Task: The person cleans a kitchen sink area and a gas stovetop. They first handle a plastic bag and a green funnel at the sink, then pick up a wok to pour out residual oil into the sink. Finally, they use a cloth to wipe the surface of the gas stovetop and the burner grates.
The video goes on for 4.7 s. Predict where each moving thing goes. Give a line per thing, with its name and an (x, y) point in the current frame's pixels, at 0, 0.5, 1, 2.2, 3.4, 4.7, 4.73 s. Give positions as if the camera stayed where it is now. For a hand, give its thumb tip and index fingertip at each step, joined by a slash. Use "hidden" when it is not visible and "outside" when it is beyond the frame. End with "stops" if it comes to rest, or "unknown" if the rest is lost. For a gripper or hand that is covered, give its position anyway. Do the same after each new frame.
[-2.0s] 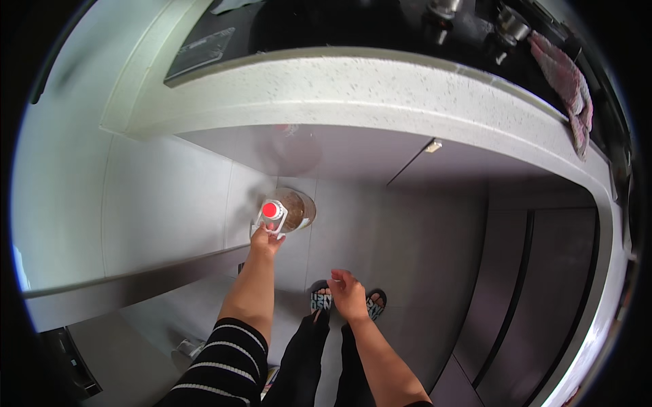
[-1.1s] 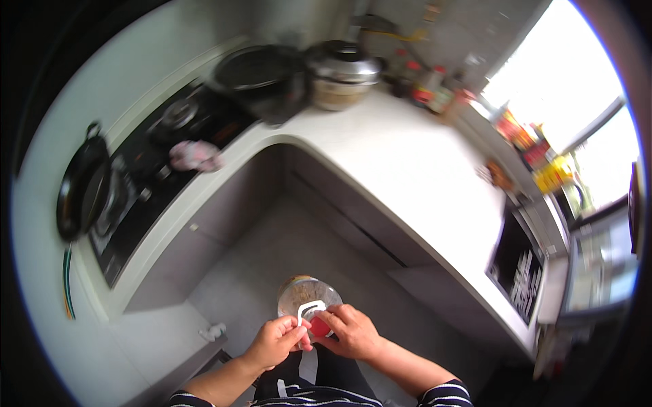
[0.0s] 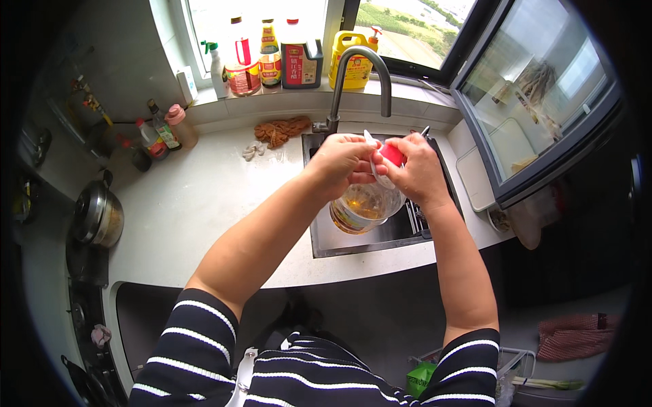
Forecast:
clear plastic oil jug: (365, 201) (354, 209) (354, 210) (358, 203) stops
red bottle cap: (392, 154) (375, 177) (370, 182) (282, 258) (287, 255) stops
left hand: (375, 145)/(381, 148) (367, 170)/(370, 174) (350, 177)/(352, 182) (257, 255)/(253, 251) (441, 316)/(444, 311) (428, 332)/(425, 330) (428, 332)/(426, 330)
right hand: (380, 163)/(389, 147) (370, 183)/(377, 173) (365, 186)/(377, 177) (286, 267)/(285, 256) (445, 350)/(446, 353) (442, 362)/(437, 362) (442, 361)/(437, 361)

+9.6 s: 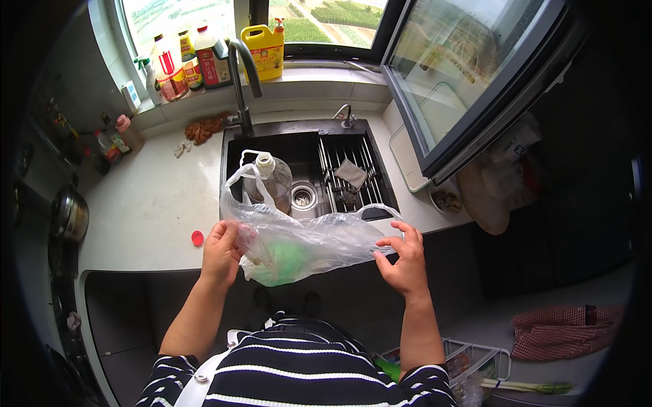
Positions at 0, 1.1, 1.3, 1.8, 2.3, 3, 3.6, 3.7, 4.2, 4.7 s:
translucent plastic bag: (306, 242) (300, 241) (298, 240) (289, 246) (265, 257) (133, 246) (288, 237) (334, 231) (369, 185) (362, 179)
green cut-bottle funnel: (282, 259) (277, 254) (278, 253) (273, 257) (278, 259) (132, 231) (281, 236) (327, 236) (369, 185) (356, 180)
right hand: (378, 256)/(381, 245) (368, 262)/(368, 261) (367, 263)/(366, 259) (334, 235)/(339, 233) (317, 205)/(305, 209) (160, 199)/(148, 209) (356, 210)/(354, 208) (411, 200)/(409, 202) (421, 186)/(420, 184) (362, 192)/(362, 179)

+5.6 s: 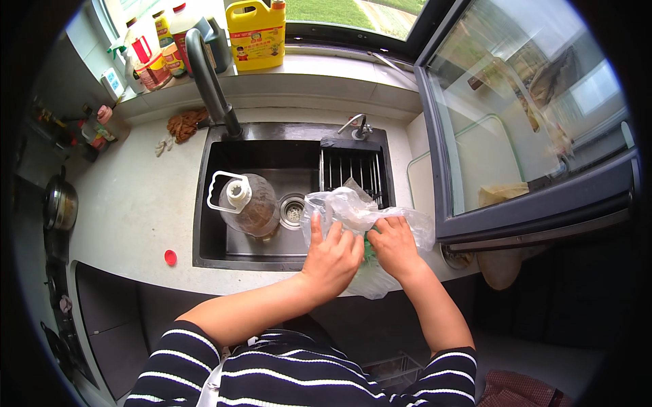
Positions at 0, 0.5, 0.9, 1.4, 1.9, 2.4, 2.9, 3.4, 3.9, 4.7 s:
translucent plastic bag: (365, 226) (367, 241) (371, 239) (368, 242) (370, 224) (370, 239) (377, 235) (367, 240) (372, 237) (372, 249)
green cut-bottle funnel: (369, 254) (376, 251) (378, 258) (366, 261) (374, 240) (350, 228) (354, 221) (344, 214) (308, 172) (179, 188)
left hand: (355, 262)/(353, 237) (328, 225)/(322, 221) (358, 254)/(360, 235) (351, 213)/(340, 211) (359, 266)/(370, 258) (341, 250)/(339, 245) (341, 231)/(338, 227) (312, 214)/(315, 215) (264, 189)/(270, 189) (177, 223)/(171, 221)
right hand: (377, 244)/(375, 240) (399, 264)/(396, 261) (396, 269)/(393, 266) (385, 283)/(387, 284) (385, 268)/(387, 264) (385, 268)/(403, 225) (375, 254)/(397, 220) (400, 247)/(399, 244) (409, 250)/(409, 243) (389, 289)/(409, 245)

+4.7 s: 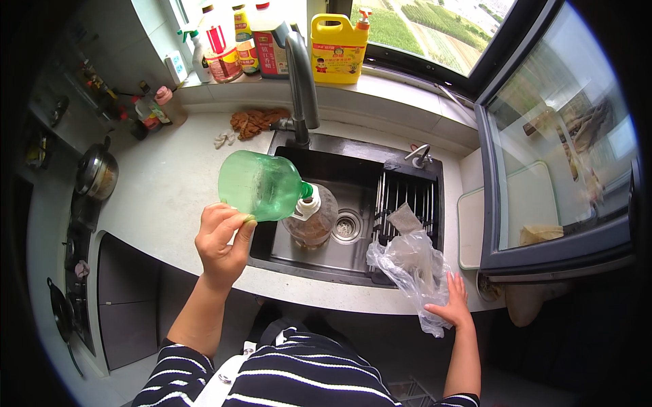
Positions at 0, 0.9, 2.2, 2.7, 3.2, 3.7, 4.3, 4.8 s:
green cut-bottle funnel: (263, 186) (303, 172) (304, 173) (308, 175) (318, 184) stops
left hand: (254, 221)/(249, 218) (289, 197)/(289, 192) (305, 222)/(272, 143) (309, 215)/(287, 151) (192, 200)/(236, 165) (120, 280)/(122, 263) (79, 318)/(82, 319) (70, 339)/(73, 345)
right hand: (427, 312)/(450, 273) (374, 252)/(390, 222) (316, 208)/(341, 140) (302, 207)/(338, 133) (360, 195)/(370, 183) (156, 267)/(154, 263) (79, 290)/(84, 295) (58, 279)/(60, 278)

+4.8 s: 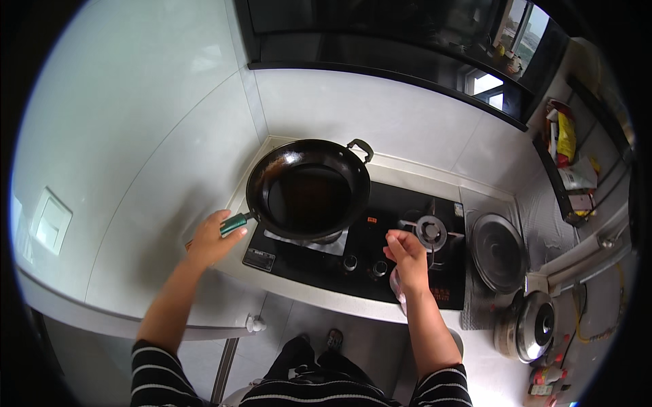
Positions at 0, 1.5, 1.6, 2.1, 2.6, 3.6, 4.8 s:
black wok with green handle: (308, 189) (399, 263) (424, 291) outside hidden hidden hidden
left hand: (242, 229)/(227, 220) (327, 298)/(311, 306) (350, 326)/(332, 334) outside unknown
right hand: (390, 237)/(389, 233) (486, 219)/(488, 209) (517, 256)/(520, 246) outside unknown

